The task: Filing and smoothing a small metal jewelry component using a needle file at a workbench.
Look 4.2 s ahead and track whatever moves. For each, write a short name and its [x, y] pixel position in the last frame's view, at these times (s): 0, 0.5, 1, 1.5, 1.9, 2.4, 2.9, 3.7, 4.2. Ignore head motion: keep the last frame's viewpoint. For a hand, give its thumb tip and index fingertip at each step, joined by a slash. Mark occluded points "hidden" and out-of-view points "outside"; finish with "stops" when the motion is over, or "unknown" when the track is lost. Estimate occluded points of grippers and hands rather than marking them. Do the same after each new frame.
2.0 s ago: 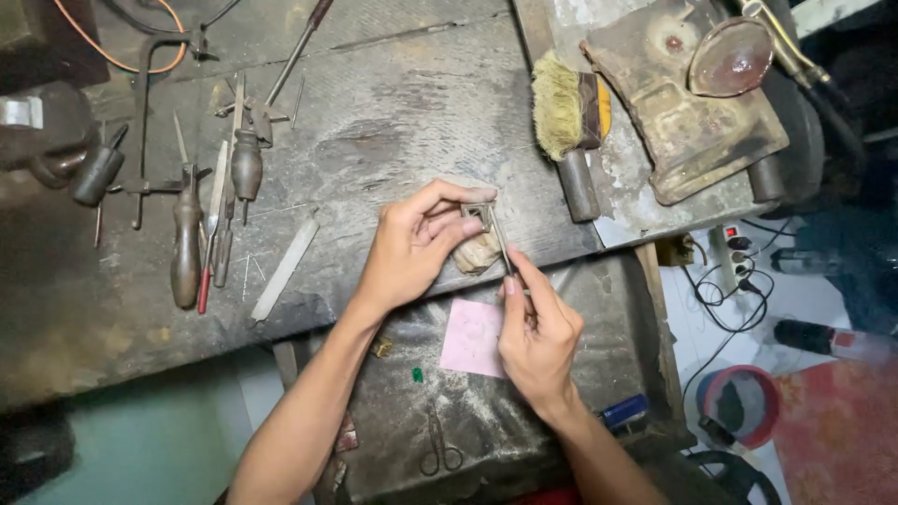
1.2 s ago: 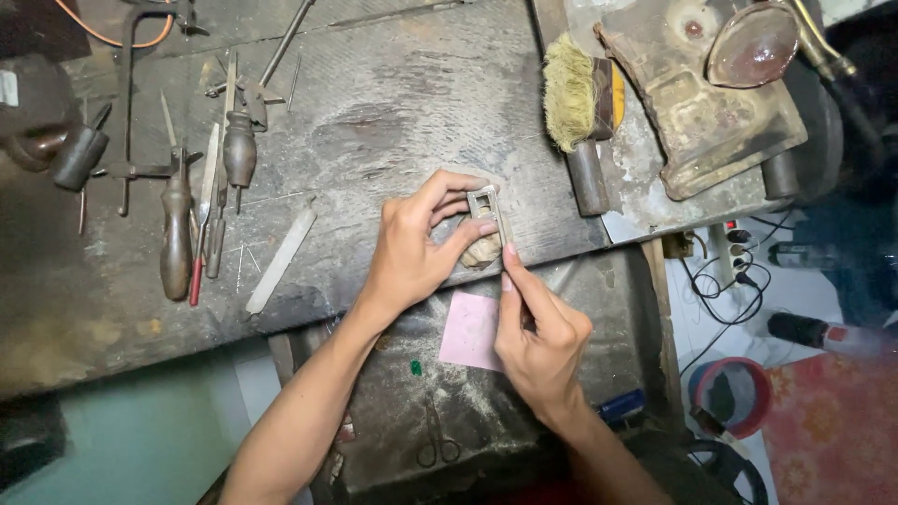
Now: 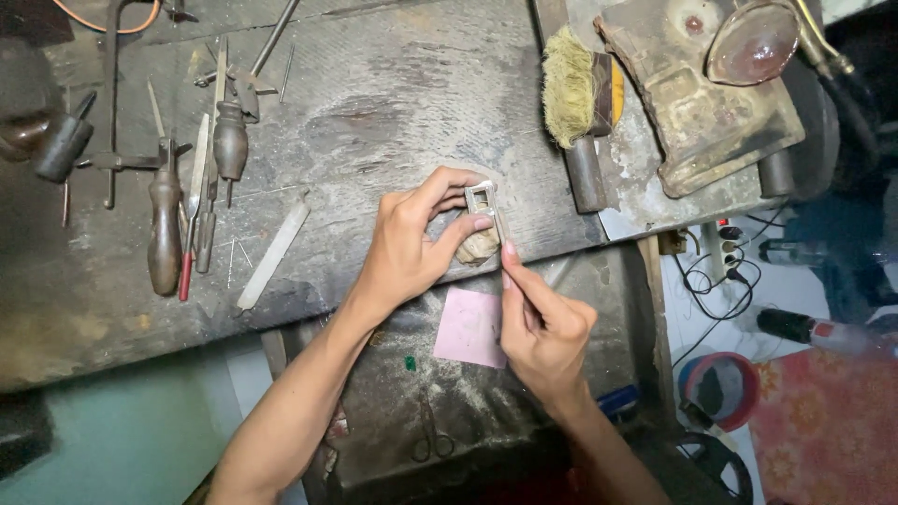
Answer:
thin needle file: [498, 226] [499, 217] [498, 207] [499, 226] [501, 228] [500, 210] [500, 215] [502, 222] [502, 223]
right hand: [511, 281]/[499, 265] [508, 266]/[493, 248] [508, 253]/[494, 235] [515, 285]/[501, 267] [514, 287]/[500, 268] [508, 253]/[494, 234] [513, 264]/[496, 245] [514, 275]/[501, 258] [512, 277]/[499, 257]

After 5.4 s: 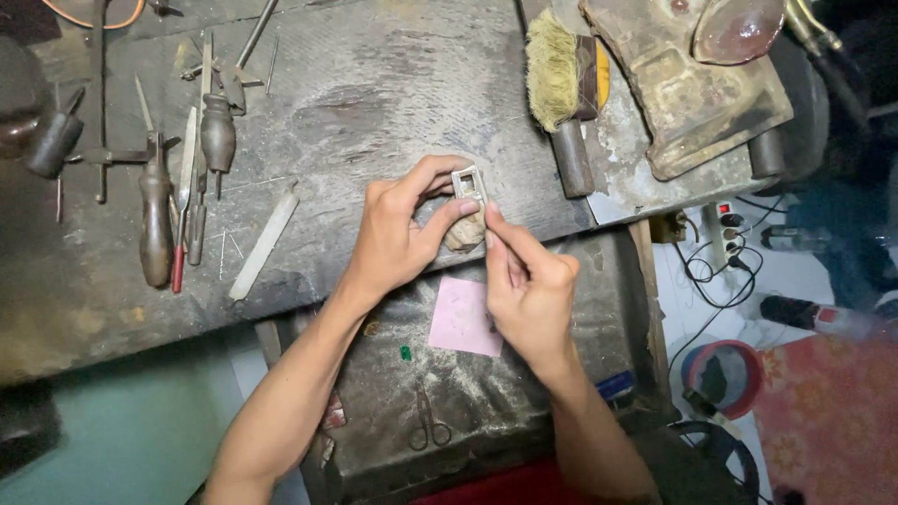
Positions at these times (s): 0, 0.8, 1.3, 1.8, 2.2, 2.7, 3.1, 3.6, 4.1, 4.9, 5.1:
thin needle file: [484, 196] [481, 189] [484, 207] [486, 212] [485, 201] [487, 209] [488, 218] [487, 199] [485, 200] [501, 229] [506, 228]
left hand: [476, 200]/[476, 170] [475, 200]/[475, 171] [475, 200]/[473, 171] [477, 202]/[475, 173] [479, 201]/[476, 170] [475, 201]/[473, 173] [477, 202]/[474, 171] [476, 203]/[476, 171] [477, 203]/[474, 172] [475, 197]/[466, 165] [499, 206]/[474, 164]
right hand: [494, 240]/[478, 223] [492, 230]/[478, 209] [497, 257]/[483, 237] [496, 261]/[484, 243] [496, 242]/[478, 230] [497, 258]/[480, 244] [500, 267]/[485, 245] [497, 241]/[482, 220] [494, 243]/[479, 227] [506, 265]/[503, 236] [513, 261]/[510, 231]

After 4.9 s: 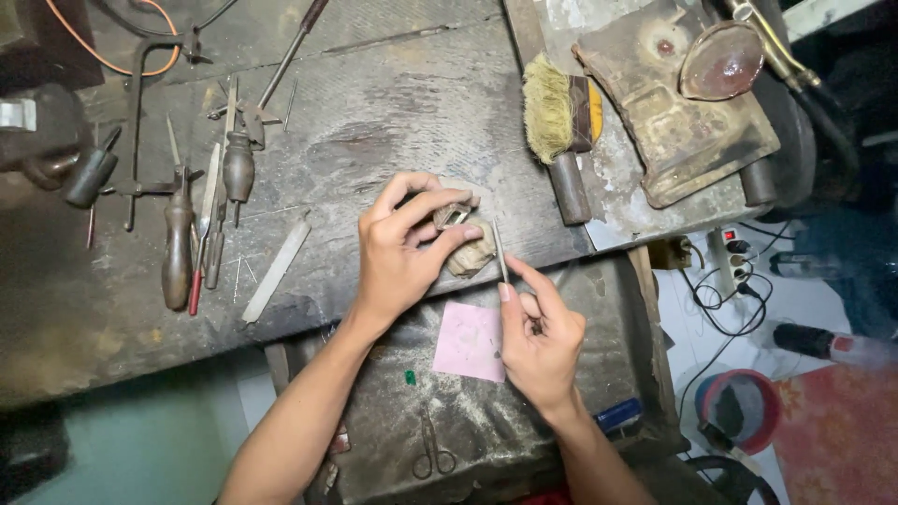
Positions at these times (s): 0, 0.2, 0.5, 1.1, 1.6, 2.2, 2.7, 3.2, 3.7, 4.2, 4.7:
small square silver jewelry piece: [453, 215] [470, 215] stops
thin needle file: [501, 255] [506, 254] [504, 254] [492, 252] [485, 227] [487, 228] [487, 237] [485, 220] [485, 224] [489, 237] [487, 225]
left hand: [476, 225]/[467, 195] [499, 233]/[475, 194] [497, 237]/[479, 195] [480, 234]/[470, 195] stops
right hand: [506, 290]/[503, 262] [513, 285]/[510, 257] [511, 286]/[507, 259] [502, 288]/[495, 261] [494, 274]/[482, 256] [499, 280]/[485, 259] [503, 291]/[487, 273] [496, 267]/[483, 250] [499, 270]/[485, 253] [507, 289]/[490, 270] [502, 270]/[486, 248]

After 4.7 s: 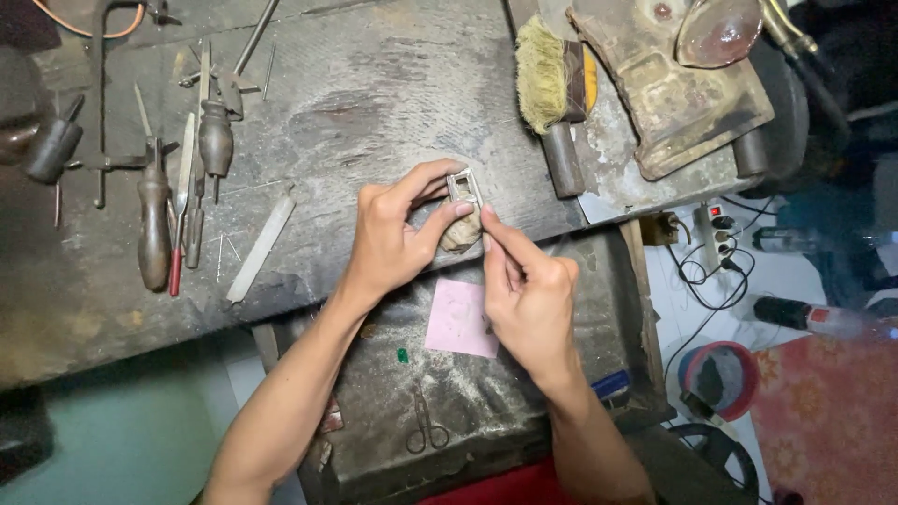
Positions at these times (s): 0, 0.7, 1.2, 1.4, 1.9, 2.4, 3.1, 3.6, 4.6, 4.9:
thin needle file: [478, 198] [479, 199] [481, 212] [479, 199] [481, 214] [479, 200] [482, 219] [489, 222] [475, 187] [478, 203]
right hand: [494, 244]/[477, 222] [495, 246]/[479, 225] [501, 268]/[485, 245] [494, 245]/[480, 222] [498, 270]/[484, 247] [494, 247]/[482, 227] [493, 270]/[480, 248] [500, 255]/[489, 228] [485, 228]/[471, 212] [488, 252]/[475, 235]

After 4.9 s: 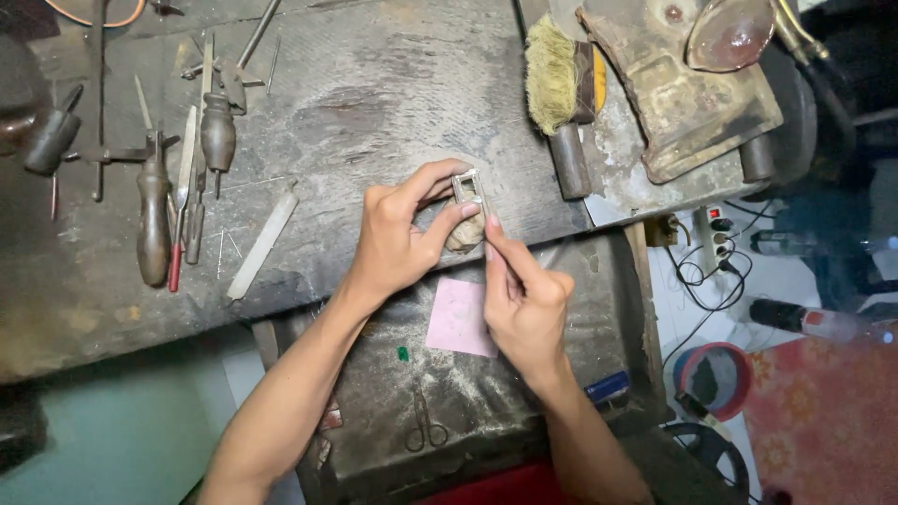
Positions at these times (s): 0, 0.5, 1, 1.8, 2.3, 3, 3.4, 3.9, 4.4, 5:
thin needle file: [484, 203] [482, 185] [488, 195] [483, 180] [486, 199] [486, 192] [487, 199] [484, 184] [485, 187] [493, 217]
right hand: [493, 253]/[481, 235] [491, 229]/[477, 213] [493, 237]/[480, 218] [492, 226]/[479, 210] [491, 244]/[478, 226] [493, 230]/[482, 211] [495, 239]/[482, 220] [491, 226]/[478, 208] [488, 227]/[477, 207] [541, 201]/[542, 184]

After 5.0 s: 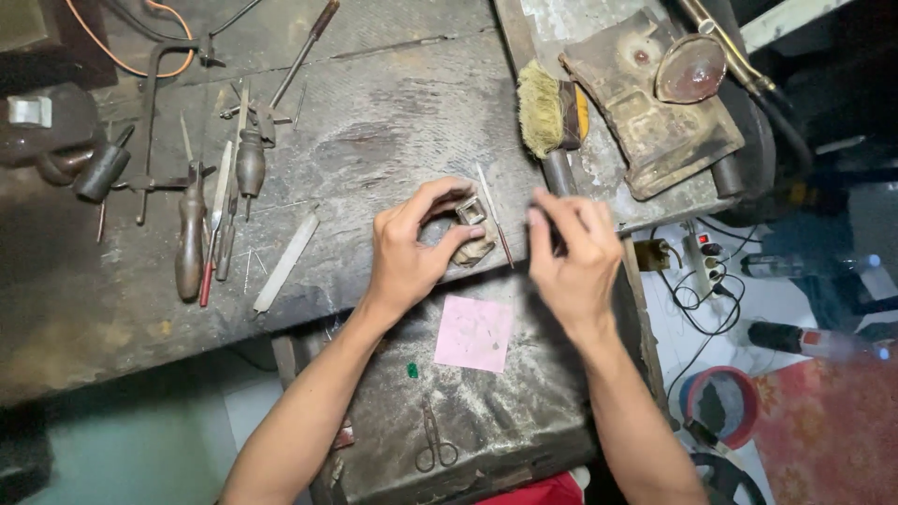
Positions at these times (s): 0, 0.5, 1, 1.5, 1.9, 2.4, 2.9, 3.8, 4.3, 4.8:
thin needle file: [494, 215] [494, 215] [494, 215] [494, 215] [494, 215] [494, 215] [512, 236] [497, 221] [495, 218] [498, 209]
wide brush with yellow handle: [551, 112] [556, 109] [544, 161] [531, 176] [585, 111] [572, 110] stops
left hand: [486, 225]/[470, 187] [492, 239]/[464, 202] [481, 229]/[460, 200] [473, 220]/[463, 191] [465, 218]/[463, 185] [476, 221]/[464, 184] [481, 218]/[471, 188] stops
right hand: [537, 214]/[537, 199] [538, 120]/[610, 64] [573, 171]/[580, 137] [561, 180]/[559, 150] [600, 113]/[639, 66] [515, 229]/[519, 206] [527, 275]/[524, 229] [489, 269]/[495, 230] [496, 275]/[491, 244] [493, 253]/[483, 231]

